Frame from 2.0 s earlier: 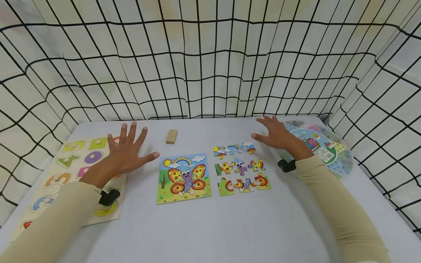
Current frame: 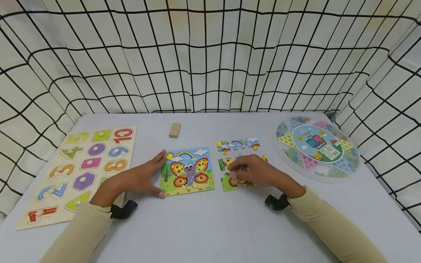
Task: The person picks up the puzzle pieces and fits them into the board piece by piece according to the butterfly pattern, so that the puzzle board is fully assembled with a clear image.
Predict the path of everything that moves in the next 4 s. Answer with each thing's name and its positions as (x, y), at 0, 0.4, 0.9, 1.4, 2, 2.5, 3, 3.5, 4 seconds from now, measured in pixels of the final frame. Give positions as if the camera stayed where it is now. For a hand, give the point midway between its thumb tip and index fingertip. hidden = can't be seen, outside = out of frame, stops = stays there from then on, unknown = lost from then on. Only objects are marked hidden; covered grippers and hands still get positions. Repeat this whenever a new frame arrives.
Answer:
green corner puzzle piece with orange wing edge: (229, 183) (229, 183) (229, 183) (228, 182) (212, 177) (196, 177) (181, 181) (176, 182) (173, 181)
right hand: (223, 173) (219, 180) (219, 181) (218, 175) (204, 169) (186, 169) (173, 172) (168, 173) (166, 173)

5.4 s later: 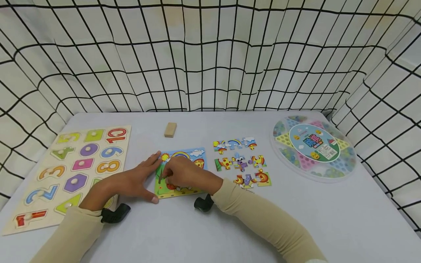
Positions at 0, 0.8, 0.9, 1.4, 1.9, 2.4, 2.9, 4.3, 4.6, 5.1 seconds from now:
puzzle piece with butterfly's lower body: (245, 181) (245, 181) (245, 181) (245, 181) (245, 181) (245, 181) (245, 181) (243, 185) (243, 186) (231, 182)
right hand: (157, 179) (182, 165) (187, 165) (217, 168) (238, 167) (239, 175) (238, 176) (235, 182) (232, 181) (221, 178)

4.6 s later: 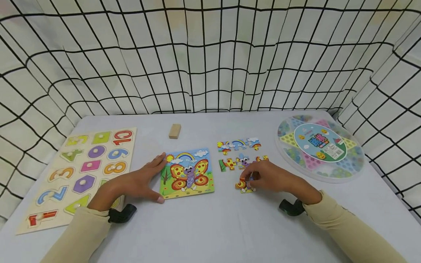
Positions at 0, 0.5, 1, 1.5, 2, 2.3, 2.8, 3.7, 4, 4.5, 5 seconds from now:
puzzle piece with butterfly's lower body: (245, 186) (233, 182) (217, 179) (206, 182) (197, 181) (190, 182) (187, 183) stops
right hand: (236, 182) (225, 179) (209, 176) (201, 180) (192, 178) (183, 179) (178, 179) (175, 181) stops

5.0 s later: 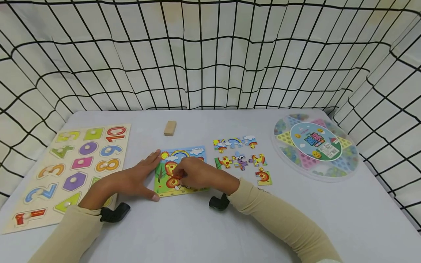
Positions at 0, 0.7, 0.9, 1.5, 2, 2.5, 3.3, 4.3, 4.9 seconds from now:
right hand: (169, 178) (185, 162) (194, 160) (215, 171) (234, 179) (246, 174) (257, 173) (255, 175) (256, 169)

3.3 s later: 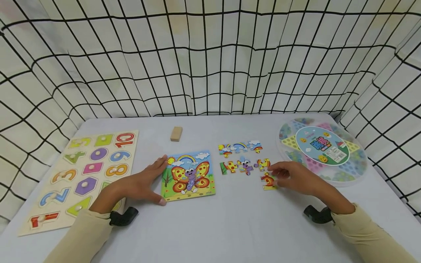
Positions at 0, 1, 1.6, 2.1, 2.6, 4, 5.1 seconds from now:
corner puzzle piece with round orange wing: (269, 182) (270, 182) (270, 180) (259, 177) (243, 177) (205, 181) (203, 181)
right hand: (262, 177) (261, 179) (261, 173) (251, 169) (234, 168) (197, 177) (194, 175)

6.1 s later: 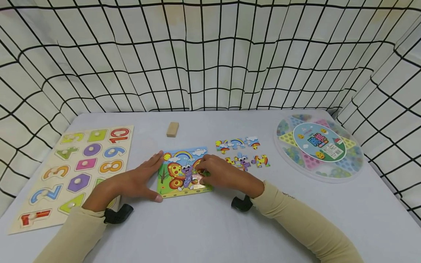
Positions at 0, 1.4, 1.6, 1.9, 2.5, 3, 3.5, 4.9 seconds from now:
puzzle piece with tree and yellow wing: (229, 161) (229, 161) (229, 161) (226, 163) (225, 162) (223, 161) (210, 158) (170, 170)
right hand: (190, 177) (212, 162) (216, 162) (217, 163) (217, 161) (215, 156) (202, 154) (166, 162)

